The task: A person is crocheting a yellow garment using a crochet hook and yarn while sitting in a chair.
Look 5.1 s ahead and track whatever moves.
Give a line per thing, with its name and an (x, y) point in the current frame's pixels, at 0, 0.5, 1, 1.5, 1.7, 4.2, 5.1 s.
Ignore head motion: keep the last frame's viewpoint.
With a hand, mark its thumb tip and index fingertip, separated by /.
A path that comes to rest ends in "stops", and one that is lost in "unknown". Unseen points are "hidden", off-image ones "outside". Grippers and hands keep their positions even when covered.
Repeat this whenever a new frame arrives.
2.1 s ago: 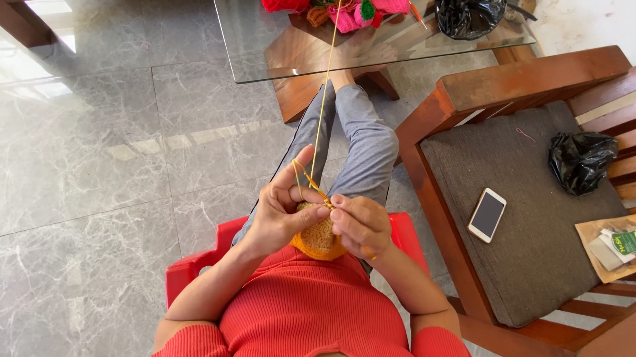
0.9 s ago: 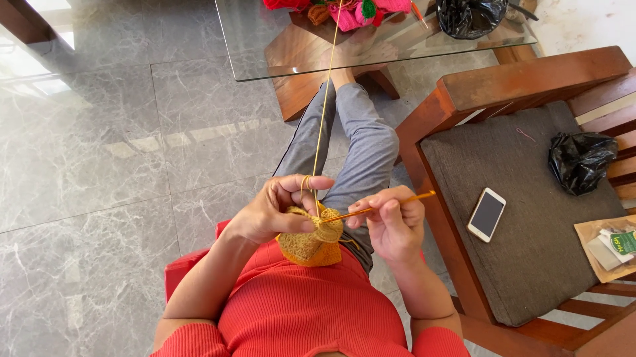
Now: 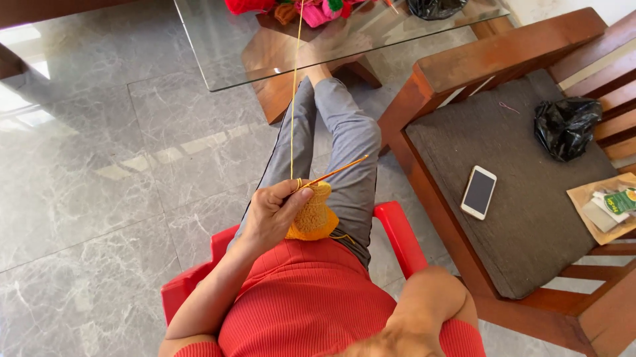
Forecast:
orange crochet hook: (333, 173) (332, 173) (324, 170) (320, 170) (321, 172) (307, 174) (337, 221)
yellow crocheted garment: (312, 214) (311, 214) (308, 212) (304, 216) (303, 214) (301, 223) (309, 219)
left hand: (304, 192)/(311, 189) (307, 189)/(315, 185) (300, 187)/(308, 185) (299, 189)/(304, 187) (300, 188)/(306, 187) (290, 193)/(296, 193) (308, 208)/(279, 154)

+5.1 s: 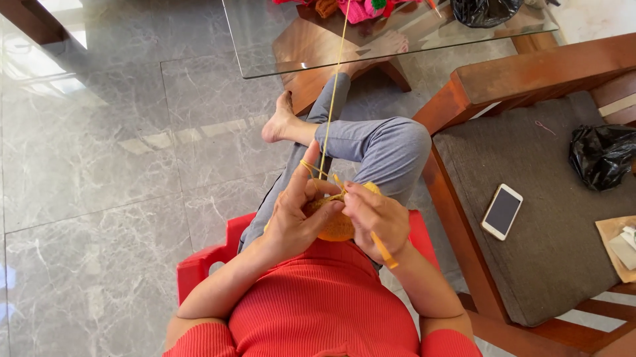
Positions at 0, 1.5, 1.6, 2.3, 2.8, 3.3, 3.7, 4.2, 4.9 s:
orange crochet hook: (365, 222) (358, 218) (357, 216) (396, 222) (369, 217) (383, 217) (397, 214) (392, 202) (397, 231)
yellow crocheted garment: (336, 216) (335, 212) (332, 214) (334, 231) (332, 228) (331, 228) (332, 230) (338, 234) (345, 253)
left hand: (336, 205)/(314, 147) (332, 195)/(326, 154) (336, 200)/(329, 154) (335, 209)/(338, 176) (341, 206)/(332, 156) (337, 214)/(335, 167) (333, 212)/(336, 188) (334, 223)/(336, 206) (329, 259)/(302, 137)
right hand: (348, 208)/(344, 198) (342, 200)/(339, 192) (346, 206)/(337, 201) (376, 221)/(366, 211) (349, 209)/(346, 199) (366, 217)/(358, 205) (387, 211)/(374, 210) (378, 203)/(363, 204) (391, 233)/(372, 234)

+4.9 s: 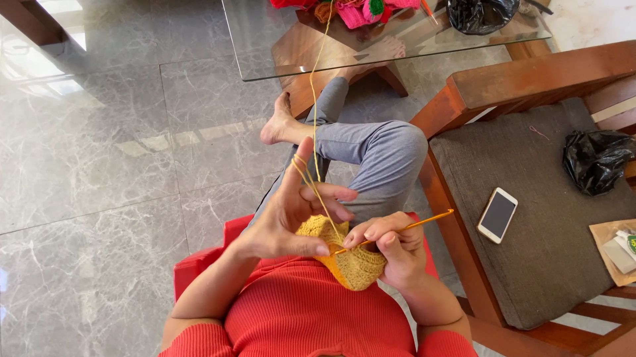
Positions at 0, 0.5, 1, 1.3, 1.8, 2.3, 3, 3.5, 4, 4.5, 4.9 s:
orange crochet hook: (395, 232) (407, 239) (401, 250) (400, 231) (380, 236) (381, 211) (394, 215) (366, 217) (384, 205) (395, 195) (356, 234)
yellow crocheted garment: (344, 254) (341, 251) (345, 254) (345, 248) (348, 250) (343, 241) (330, 250) (331, 233) (337, 235) (338, 229) (335, 215)
left hand: (328, 259)/(302, 139) (281, 234)/(299, 213) (276, 234)/(293, 240) (323, 221)/(299, 232) (348, 224)/(319, 159) (344, 222)/(324, 155) (325, 245)/(361, 187) (342, 212)/(324, 154) (340, 230)/(340, 169) (335, 213)/(340, 171) (331, 203)/(327, 164)
right hand: (389, 234)/(371, 236) (405, 243)/(386, 246) (399, 254)/(381, 258) (400, 234)/(381, 239) (358, 226)/(355, 216) (374, 214)/(359, 206) (395, 218)/(378, 217) (354, 213)/(345, 205) (383, 203)/(367, 203) (393, 193)/(380, 197) (339, 221)/(340, 210)

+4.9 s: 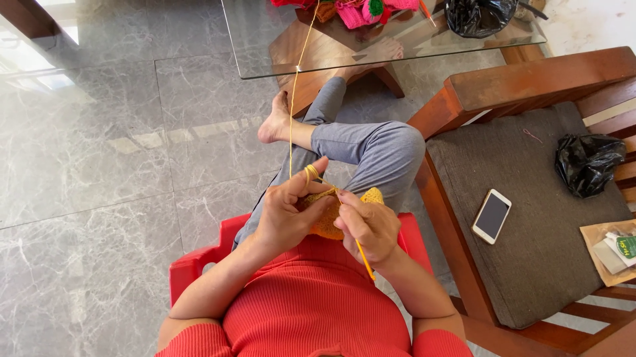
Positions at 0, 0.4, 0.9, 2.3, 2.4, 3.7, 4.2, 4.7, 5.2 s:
orange crochet hook: (355, 234) (381, 240) (394, 218) (389, 224) (395, 228) (401, 217) (391, 195) (400, 208) (400, 217)
yellow crocheted garment: (334, 215) (329, 232) (334, 234) (330, 238) (332, 238) (334, 232) (335, 239) (334, 233) (334, 232)
left hand: (330, 202)/(326, 163) (335, 218)/(338, 171) (336, 214)/(339, 183) (339, 227)/(309, 144) (340, 226)/(310, 143) (332, 213)/(333, 166) (336, 222)/(345, 178) (333, 216)/(333, 169) (331, 216)/(335, 183)
right hand: (338, 221)/(339, 210) (360, 239)/(357, 222) (384, 219)/(369, 213) (384, 226)/(369, 218) (388, 228)/(375, 219) (385, 206)/(373, 218) (391, 195)/(382, 201) (395, 206)/(382, 207) (390, 215)/(380, 212)

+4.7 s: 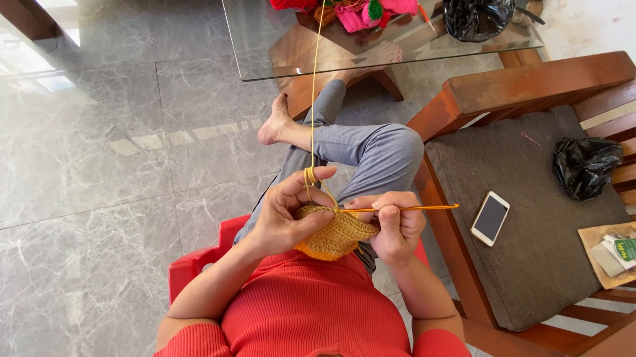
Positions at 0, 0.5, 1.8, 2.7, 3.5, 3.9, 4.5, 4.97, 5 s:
orange crochet hook: (399, 208) (399, 217) (356, 217) (368, 198) (365, 206) (355, 216) (383, 208) (392, 214) (392, 214)
left hand: (332, 216)/(332, 169) (330, 216)/(335, 183) (340, 211)/(312, 149) (336, 210)/(308, 144) (336, 209)/(303, 143) (341, 214)/(307, 146) (332, 212)/(315, 153) (332, 211)/(321, 153) (332, 211)/(323, 155)
right hand: (394, 206)/(381, 207) (388, 214)/(379, 212) (341, 209)/(340, 199) (367, 197)/(353, 195) (363, 206)/(351, 197) (345, 214)/(342, 203) (378, 208)/(364, 200) (387, 213)/(372, 205) (388, 213)/(373, 206)

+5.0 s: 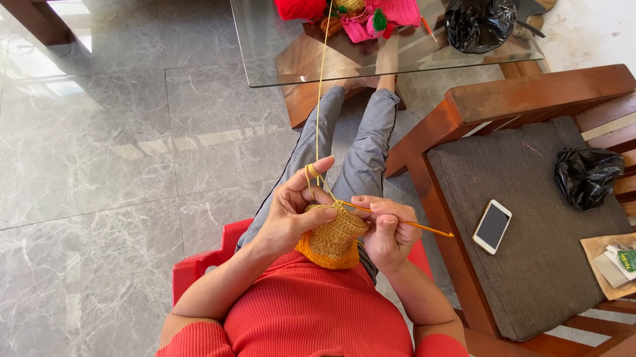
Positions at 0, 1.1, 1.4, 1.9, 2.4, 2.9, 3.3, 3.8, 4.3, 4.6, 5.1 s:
orange crochet hook: (395, 218) (368, 226) (375, 226) (393, 194) (391, 202) (361, 239) (392, 226) (386, 212) (379, 201) (378, 199) (382, 206)
left hand: (336, 214)/(328, 159) (344, 217)/(332, 167) (346, 227)/(346, 171) (342, 218)/(344, 180) (337, 209)/(341, 185) (343, 214)/(342, 179) (333, 213)/(336, 189) (340, 212)/(342, 181) (342, 212)/(339, 181) (336, 223)/(337, 199) (309, 224)/(317, 200)
right hand: (391, 217)/(376, 210) (351, 219)/(349, 208) (362, 222)/(354, 213) (396, 188)/(381, 192) (389, 198)/(377, 199) (347, 233)/(346, 223) (384, 223)/(373, 216) (377, 207)/(363, 206) (369, 197)/(356, 202) (376, 195)/(362, 200) (384, 203)/(370, 212)

